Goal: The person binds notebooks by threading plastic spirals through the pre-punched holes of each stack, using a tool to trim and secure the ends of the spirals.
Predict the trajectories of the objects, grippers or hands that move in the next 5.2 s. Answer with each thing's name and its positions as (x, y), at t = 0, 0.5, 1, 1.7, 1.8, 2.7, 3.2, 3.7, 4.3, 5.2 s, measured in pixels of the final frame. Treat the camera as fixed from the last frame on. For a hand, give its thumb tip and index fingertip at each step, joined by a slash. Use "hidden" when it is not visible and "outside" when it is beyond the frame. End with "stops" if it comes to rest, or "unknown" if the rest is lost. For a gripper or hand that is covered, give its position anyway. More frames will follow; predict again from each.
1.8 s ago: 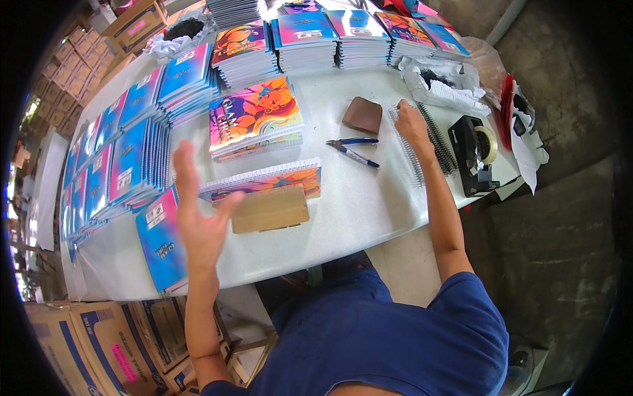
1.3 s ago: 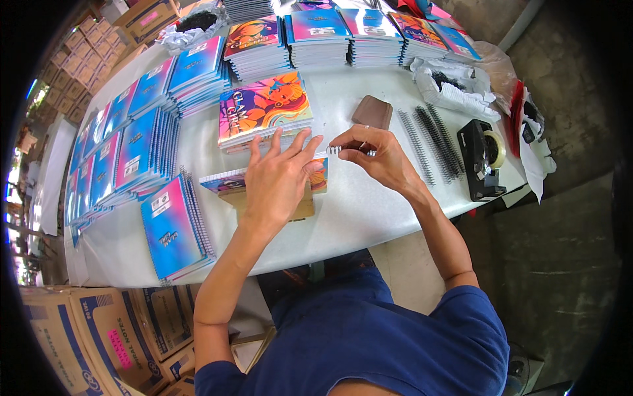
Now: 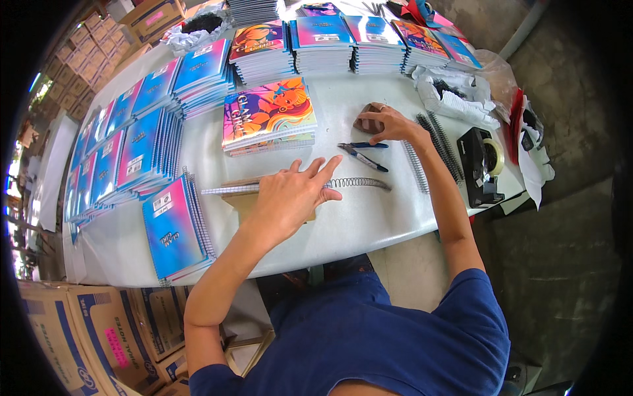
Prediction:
Glam Girl notebook: (265, 187) (264, 185) (264, 185) (265, 186) (266, 184) (268, 180) (269, 178) (221, 139) (254, 168) (165, 224)
black spiral coil: (356, 183) (352, 170) (350, 172) (317, 165) (320, 161) (287, 167) (275, 168) (225, 92) (293, 168) (189, 217)
brown pad: (370, 119) (321, 160) (302, 157) (274, 158) (284, 145) (253, 152) (234, 158) (359, 112) (360, 118) (360, 118)
blue-handled cutting pliers: (362, 152) (362, 152) (362, 152) (362, 152) (362, 152) (362, 152) (362, 152) (362, 152) (308, 223) (335, 158)
left hand: (333, 199)/(335, 154) (317, 186)/(297, 121) (299, 184)/(277, 124) (274, 187)/(248, 128) (271, 186)/(245, 127) (236, 187)/(188, 147) (229, 181)/(191, 147) (145, 134)/(168, 113) (284, 202)/(279, 166) (201, 255)/(180, 224)
right hand: (372, 142)/(360, 117) (342, 166)/(322, 155) (329, 157)/(312, 151) (301, 141)/(289, 146) (303, 138)/(290, 145) (260, 150)/(257, 153) (246, 149)/(246, 152) (358, 131)/(357, 118) (314, 226)/(310, 202) (339, 146)/(340, 137)

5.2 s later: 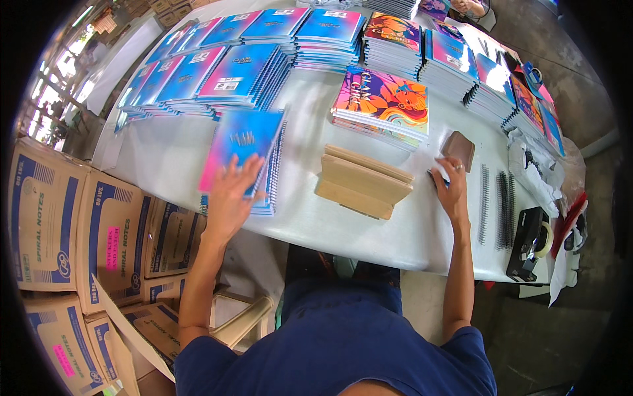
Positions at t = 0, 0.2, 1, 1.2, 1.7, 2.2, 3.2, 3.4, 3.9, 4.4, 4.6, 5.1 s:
Glam Girl notebook: (383, 100) (384, 98) (401, 155) (397, 158) (380, 164) (386, 166) (374, 164) (366, 164) stops
black spiral coil: (485, 204) (485, 204) (485, 204) (485, 204) (485, 204) (485, 188) (501, 194) (475, 183) (475, 194) (474, 193) (469, 191) (462, 191)
blue-handled cutting pliers: (438, 176) (464, 190) stops
left hand: (265, 197)/(262, 159) (270, 208)/(261, 164) (362, 133)/(374, 113) (344, 147)/(350, 135) (333, 153)/(321, 114) (341, 136)/(300, 84) (428, 186)/(440, 139) (422, 182)/(436, 154) (424, 185)/(436, 158) (425, 188)/(435, 160) (424, 187)/(438, 161) (420, 184)/(445, 162)
right hand: (436, 166)/(440, 158) (422, 119)/(434, 123) (419, 191)/(426, 179) (415, 196)/(421, 186) (399, 202)/(423, 173) (485, 177)/(490, 177) (497, 165)/(500, 162) (458, 181)/(461, 168) (441, 192)/(448, 187) (446, 183)/(453, 179) (443, 187)/(449, 182) (446, 189)/(452, 184)

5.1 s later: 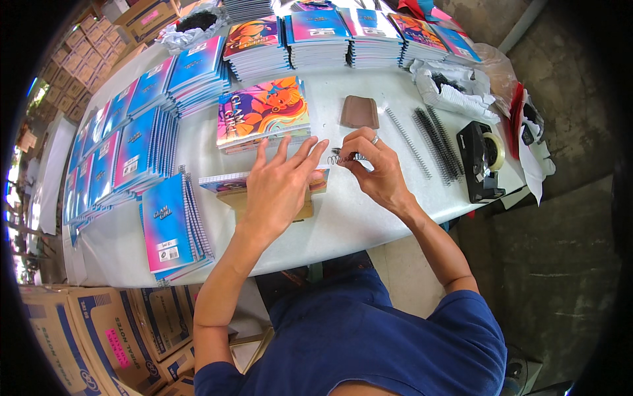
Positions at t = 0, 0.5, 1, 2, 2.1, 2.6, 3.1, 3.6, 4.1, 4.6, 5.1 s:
black spiral coil: (354, 157) (367, 160) (373, 159) (372, 164) (369, 166) (367, 166) (351, 178) (366, 171) (353, 166) (353, 166) (324, 164)
brown pad: (360, 112) (360, 112) (360, 112) (360, 112) (360, 112) (360, 112) (360, 112) (344, 113) (330, 144) (324, 140) (308, 138)
left hand: (314, 172)/(327, 139) (311, 186)/(326, 149) (315, 181)/(323, 140) (315, 185)/(326, 152) (316, 182)/(324, 148) (318, 174)/(321, 136) (329, 188)/(329, 151) (323, 184)/(314, 125) (313, 181)/(292, 115) (293, 181)/(273, 119) (276, 180)/(252, 121)
right hand: (345, 162)/(345, 155) (347, 171)/(341, 167) (355, 176)/(346, 172) (346, 185)/(337, 176) (346, 183)/(337, 174) (343, 175)/(343, 163) (334, 179)/(339, 174) (354, 114)/(345, 112) (352, 138)/(331, 139) (340, 138)/(327, 151) (331, 124)/(318, 141)

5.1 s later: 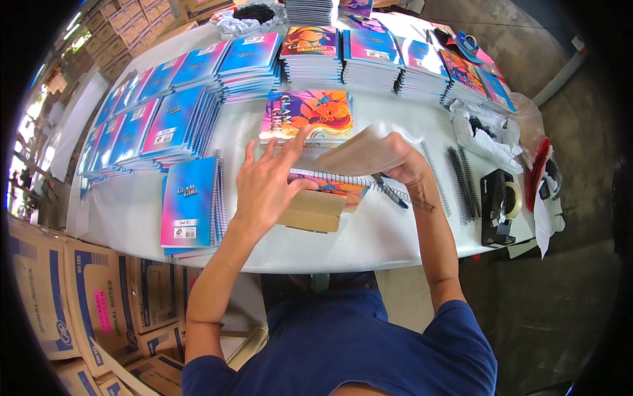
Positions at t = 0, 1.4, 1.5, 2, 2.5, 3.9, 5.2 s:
Glam Girl notebook: (312, 188) (309, 182) (308, 182) (310, 180) (304, 144) (291, 164) (185, 218)
black spiral coil: (371, 182) (327, 175) (324, 174) (317, 172) (312, 147) (332, 175) (159, 227)
brown pad: (356, 153) (288, 155) (289, 149) (340, 126) (403, 153) stops
blue-handled cutting pliers: (391, 190) (391, 190) (391, 190) (391, 190) (386, 177) (337, 232) (388, 184)
left hand: (315, 186)/(308, 125) (269, 170)/(246, 138) (268, 171)/(245, 138) (265, 172)/(273, 138) (297, 179)/(283, 134) (321, 199)/(326, 172) (173, 210)/(166, 190)
right hand: (380, 146)/(362, 159) (308, 153)/(307, 157) (306, 135)/(303, 149) (354, 134)/(354, 128) (384, 190)/(390, 170) (341, 241)/(332, 228) (215, 229)/(204, 209)

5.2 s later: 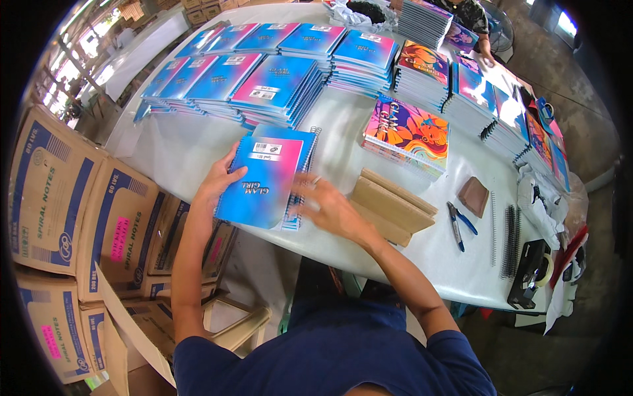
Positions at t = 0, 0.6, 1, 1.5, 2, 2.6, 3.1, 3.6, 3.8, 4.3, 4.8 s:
Glam Girl notebook: (262, 180) (268, 173) (270, 169) (286, 171) stops
Glam Girl notebook: (408, 128) (408, 128) (410, 131) (430, 182) (412, 195) (429, 201) (404, 194) (402, 195) (402, 198) (407, 197) (412, 197)
black spiral coil: (228, 178) (301, 176) stops
black spiral coil: (494, 226) (494, 226) (494, 226) (494, 226) (494, 226) (496, 218) (476, 227) (475, 237) (476, 237) (468, 234) (470, 231)
brown pad: (474, 196) (474, 196) (474, 196) (474, 196) (474, 196) (474, 196) (474, 196) (474, 196) (474, 196) (475, 191) (451, 201)
left hand: (248, 167)/(242, 144) (251, 153)/(246, 130) (282, 187)/(281, 164) (399, 154)/(391, 111) (383, 192)/(369, 144) (423, 208)/(434, 139) (441, 214)/(454, 188) (437, 219)/(457, 193) (441, 225)/(461, 201) (440, 230)/(466, 194) (433, 218)/(461, 167)
right hand: (295, 203)/(291, 179) (381, 157)/(378, 139) (439, 146)/(450, 156) (457, 213)/(469, 209) (405, 226)/(430, 207) (495, 205)/(498, 200) (458, 218)/(460, 208) (458, 226)/(465, 217) (455, 228)/(458, 222) (470, 204)/(471, 190) (462, 212)/(447, 196)

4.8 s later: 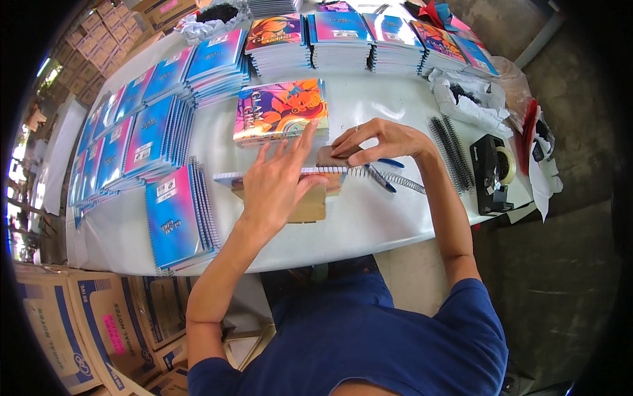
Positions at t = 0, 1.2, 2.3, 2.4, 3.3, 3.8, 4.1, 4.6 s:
Glam Girl notebook: (281, 179) (290, 179) (288, 174) (288, 174) (231, 151) (269, 177) (269, 177) (176, 167)
black spiral coil: (376, 174) (341, 163) (296, 164) (293, 165) (223, 127) (305, 179) (306, 177) (157, 169)
brown pad: (335, 156) (314, 139) (272, 139) (261, 150) (394, 127) (390, 136) stops
blue-handled cutting pliers: (381, 172) (381, 172) (381, 172) (381, 172) (381, 172) (339, 213) (312, 233) (362, 157)
left hand: (326, 183)/(318, 119) (288, 181)/(272, 121) (251, 174)/(212, 138) (250, 173)/(209, 138) (190, 136)/(198, 105) (296, 211)/(290, 176) (297, 204)/(289, 172) (173, 196)/(145, 162)
right hand: (353, 161)/(335, 152) (332, 133)/(316, 142) (284, 137)/(284, 145) (285, 124)/(281, 140) (388, 146)/(393, 129) (344, 218)/(340, 193) (318, 243)/(311, 218) (364, 164)/(362, 151)

